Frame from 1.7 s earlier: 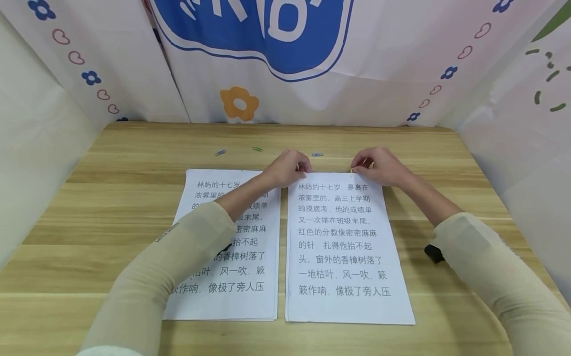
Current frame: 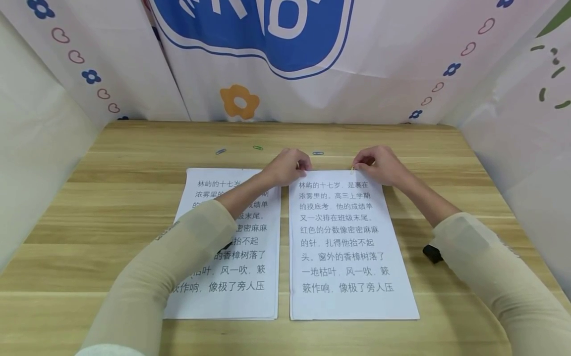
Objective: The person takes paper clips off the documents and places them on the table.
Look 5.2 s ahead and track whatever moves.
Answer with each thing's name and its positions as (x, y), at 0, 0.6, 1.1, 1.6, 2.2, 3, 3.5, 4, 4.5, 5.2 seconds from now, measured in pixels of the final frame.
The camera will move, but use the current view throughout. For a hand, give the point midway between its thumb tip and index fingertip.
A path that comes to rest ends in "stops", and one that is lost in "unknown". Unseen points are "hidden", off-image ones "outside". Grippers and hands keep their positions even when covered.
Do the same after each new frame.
yellow paper clip: (352, 169) (353, 168) (353, 167) (353, 167) (354, 164) (349, 156) (345, 155) stops
right hand: (346, 167) (348, 166) (348, 165) (349, 164) (348, 161) (341, 154) stops

